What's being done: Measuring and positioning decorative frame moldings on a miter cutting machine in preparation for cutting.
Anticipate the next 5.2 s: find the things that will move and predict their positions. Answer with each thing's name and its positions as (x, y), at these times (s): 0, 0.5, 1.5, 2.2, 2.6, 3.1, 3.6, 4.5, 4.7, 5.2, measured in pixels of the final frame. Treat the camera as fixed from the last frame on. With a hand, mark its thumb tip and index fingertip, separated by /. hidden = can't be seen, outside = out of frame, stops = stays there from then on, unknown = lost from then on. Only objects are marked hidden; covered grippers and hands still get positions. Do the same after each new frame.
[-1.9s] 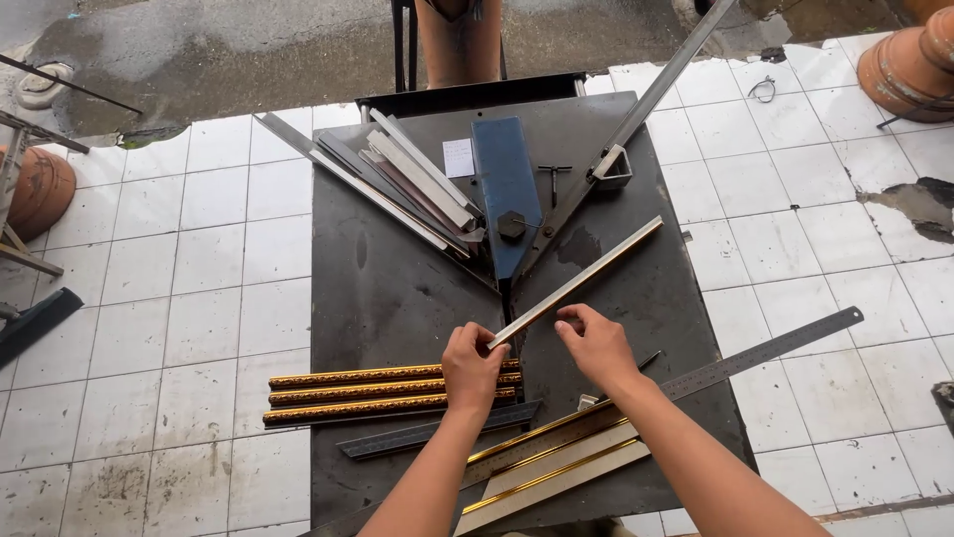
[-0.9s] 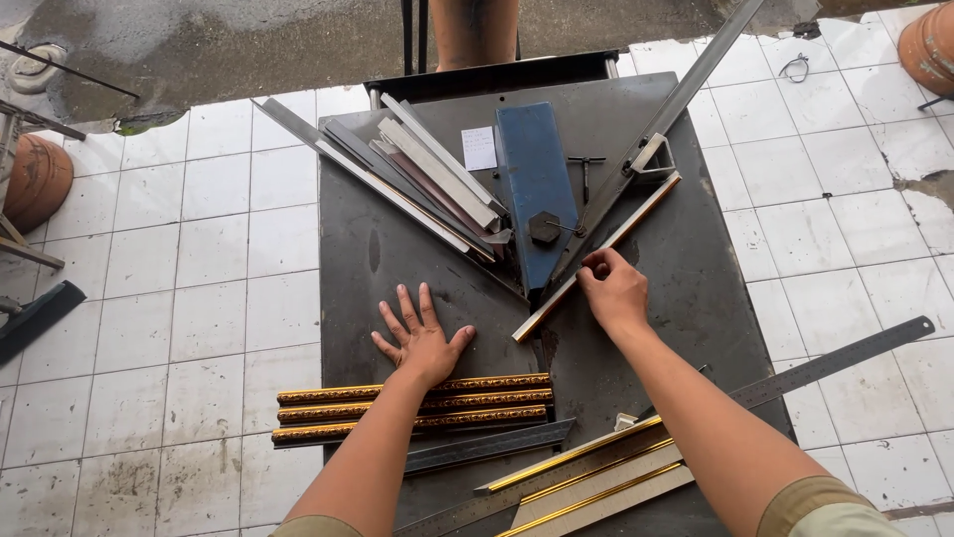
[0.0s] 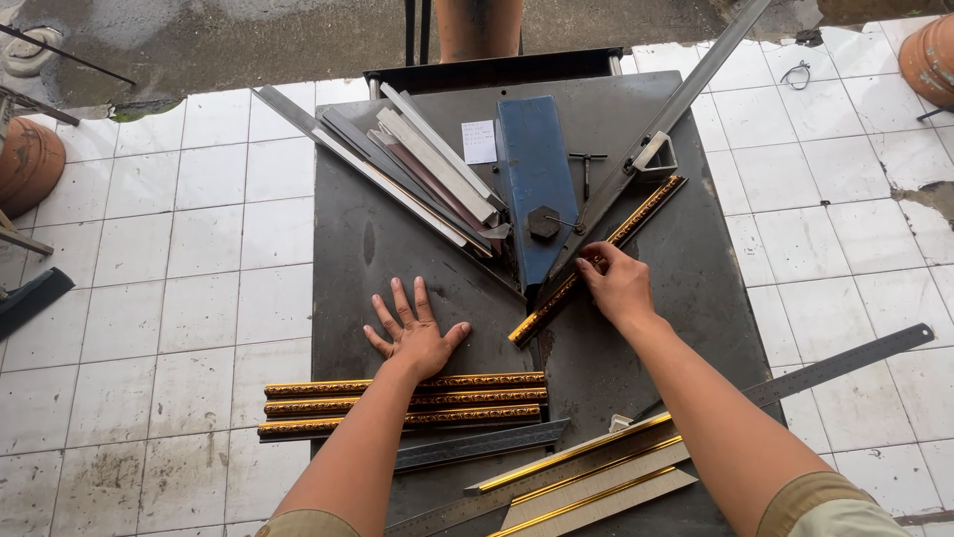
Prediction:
gold and black patterned molding strip: (599, 260) (596, 259) (561, 284) (560, 286) (560, 286) (560, 286) (560, 286) (572, 280) (586, 276) (592, 266)
metal sliding stop block: (654, 155) (654, 155) (654, 155) (647, 164) (649, 164) (653, 158) (659, 143) (677, 128) stops
right hand: (585, 261)/(586, 256) (582, 288)/(594, 257) (646, 189)/(652, 184) (622, 163)/(617, 165) (631, 148)/(636, 139) (645, 130)/(637, 141) (632, 150)/(639, 125) (576, 296)/(568, 271) (586, 287)/(579, 277) (593, 275)/(589, 274)

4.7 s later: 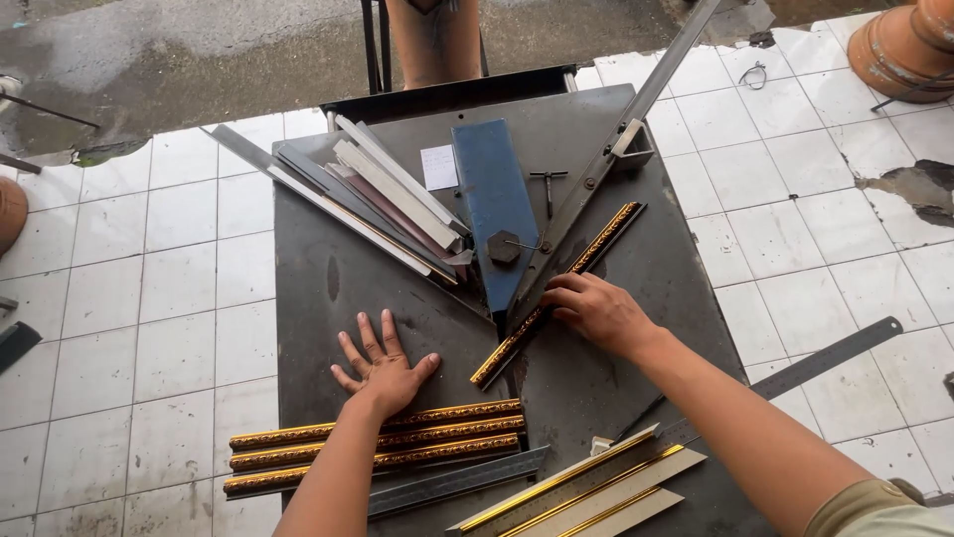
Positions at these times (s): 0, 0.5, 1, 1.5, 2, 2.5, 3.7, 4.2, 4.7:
gold and black patterned molding strip: (558, 295) (563, 284) (559, 278) (557, 269) (557, 266) (557, 258) hidden (577, 273) (573, 277)
small gold molding offcut: hidden hidden hidden hidden hidden hidden (495, 389) (389, 338) (389, 338)
left hand: (435, 357)/(384, 315) (435, 358)/(384, 314) (434, 357)/(383, 315) (434, 358)/(384, 315) (437, 357)/(385, 315) (436, 350)/(384, 309) (504, 392)/(488, 385) (435, 371)/(383, 325) (438, 368)/(381, 323)
right hand: (552, 311)/(545, 300) (559, 297)/(555, 297) (557, 288)/(548, 286) (538, 317)/(549, 274) (531, 316)/(560, 268) (529, 308)/(562, 258) unknown

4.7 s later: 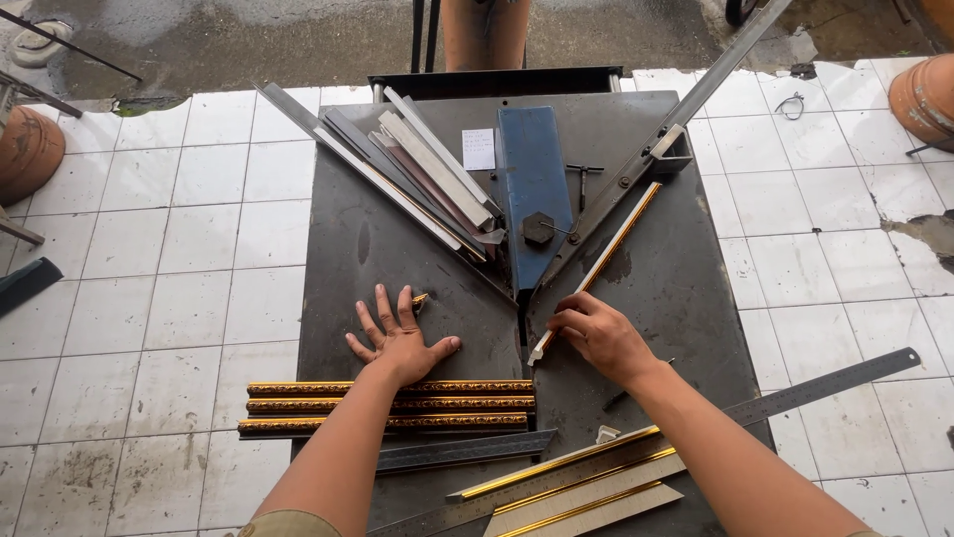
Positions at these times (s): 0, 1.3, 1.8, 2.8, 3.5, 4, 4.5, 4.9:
gold and black patterned molding strip: (595, 272) (587, 253) (587, 245) (589, 245) (581, 269) (588, 254) (588, 245) (587, 245)
right hand: (560, 329)/(553, 327) (549, 303)/(584, 261) (550, 294)/(584, 252) (551, 298)/(583, 257) (553, 321)/(548, 318) (565, 295)/(562, 272) (554, 291)/(584, 254) (553, 291)/(586, 251)

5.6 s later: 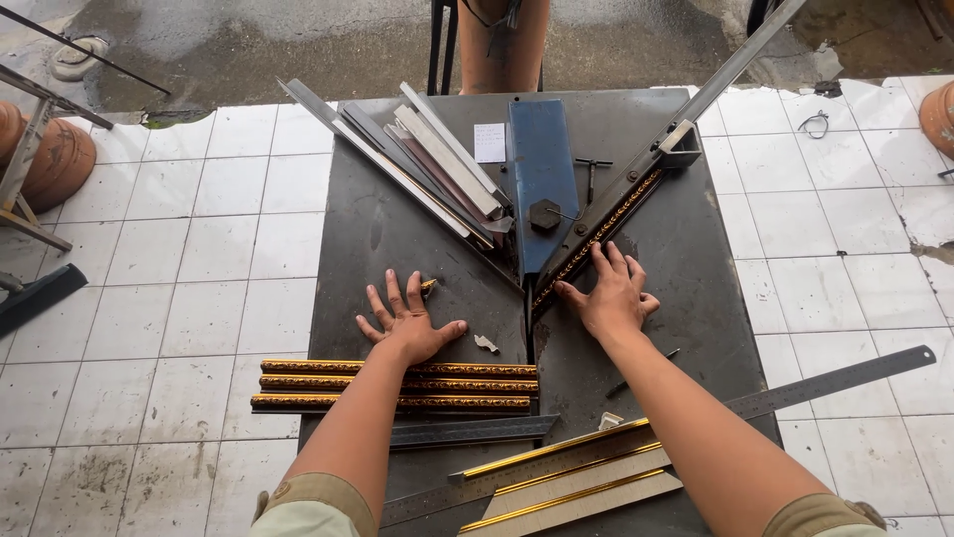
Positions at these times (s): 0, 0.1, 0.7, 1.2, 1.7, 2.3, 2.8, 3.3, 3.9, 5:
gold and black patterned molding strip: (596, 245) (596, 241) (599, 270) (610, 290) (610, 289) (603, 270) (601, 271) (600, 270) (596, 228) (598, 266)
left hand: (463, 323)/(415, 275) (462, 320)/(415, 273) (463, 356)/(414, 304) (463, 357)/(415, 304) unknown
right hand: (564, 285)/(595, 248) (563, 282)/(594, 245) (566, 317)/(597, 277) (565, 349)/(552, 329) (562, 348)/(554, 333) (566, 318)/(598, 278) (563, 323)/(596, 284) (563, 322)/(594, 285) (557, 278)/(589, 244) (560, 317)/(592, 280)

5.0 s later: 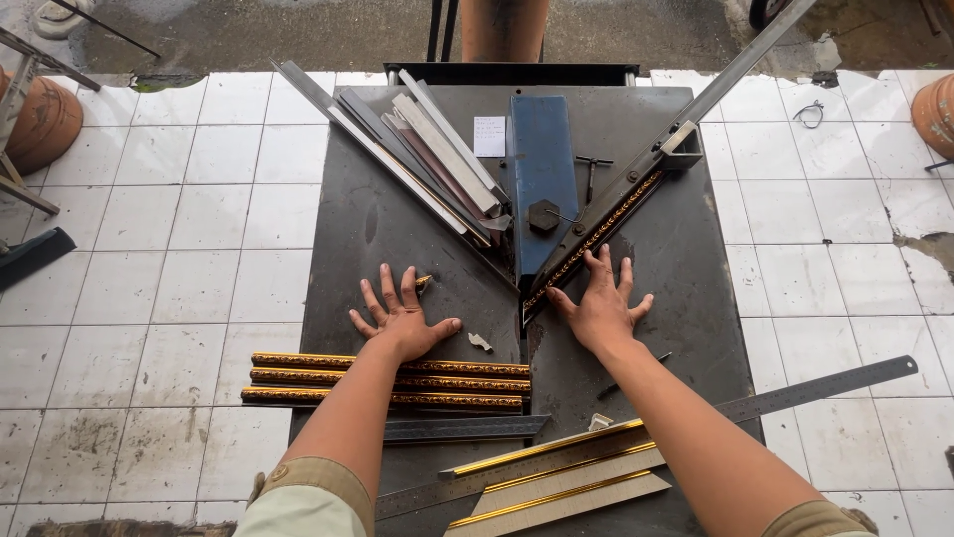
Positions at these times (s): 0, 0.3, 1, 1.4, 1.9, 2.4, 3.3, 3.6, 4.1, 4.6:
gold and black patterned molding strip: (593, 242) (593, 241) (592, 214) (593, 236) (603, 255) (597, 257) (592, 238) (595, 238) (593, 237) (595, 213)
left hand: (458, 320)/(411, 270) (459, 318)/(412, 267) (459, 288)/(411, 241) (458, 312)/(411, 261) (455, 315)/(409, 265) (457, 316)/(409, 264) (459, 317)/(411, 265) (458, 317)/(411, 265) (458, 316)/(411, 264) (459, 289)/(412, 240)
right hand: (555, 291)/(587, 255) (555, 287)/(588, 254) (553, 258)/(586, 227) (555, 281)/(588, 248) (554, 311)/(545, 294) (556, 311)/(549, 306) (555, 282)/(593, 243) (556, 282)/(594, 243) (556, 281)/(594, 242) (559, 256)/(596, 219)

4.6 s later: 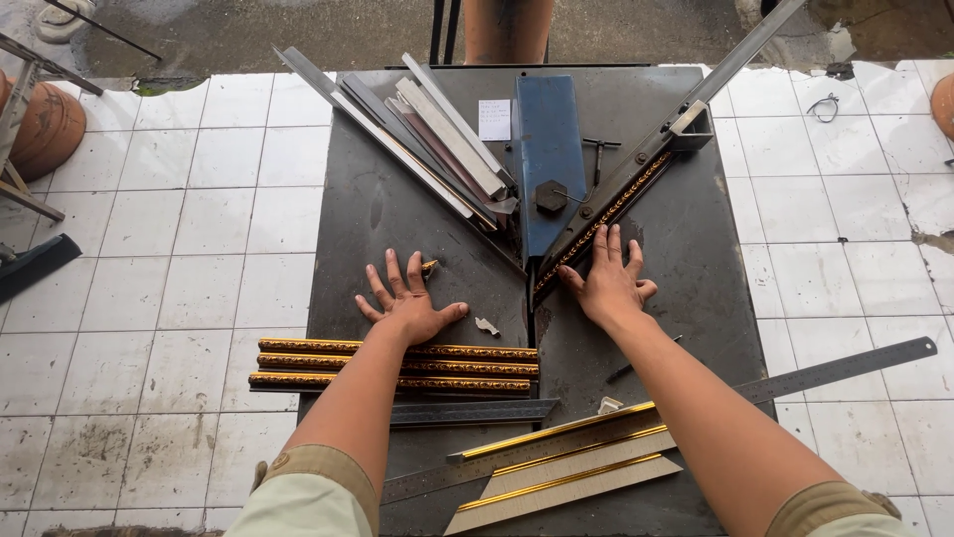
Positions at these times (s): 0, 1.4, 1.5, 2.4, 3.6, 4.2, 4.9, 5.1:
gold and black patterned molding strip: (602, 224) (601, 242) (601, 242) (598, 220) (600, 242) (600, 213) (602, 243) (602, 249)
left hand: (464, 305)/(416, 255) (463, 326)/(412, 274) (463, 325)/(414, 274) (461, 301)/(413, 251) (462, 323)/(413, 272) (465, 291)/(416, 242) (460, 321)/(412, 269) (461, 320)/(412, 268)
right hand: (566, 268)/(603, 230) (562, 288)/(600, 247) (563, 287)/(601, 248) (560, 264)/(599, 225) (563, 288)/(601, 246) (565, 257)/(599, 217) (569, 294)/(589, 253) (569, 314)/(554, 292)

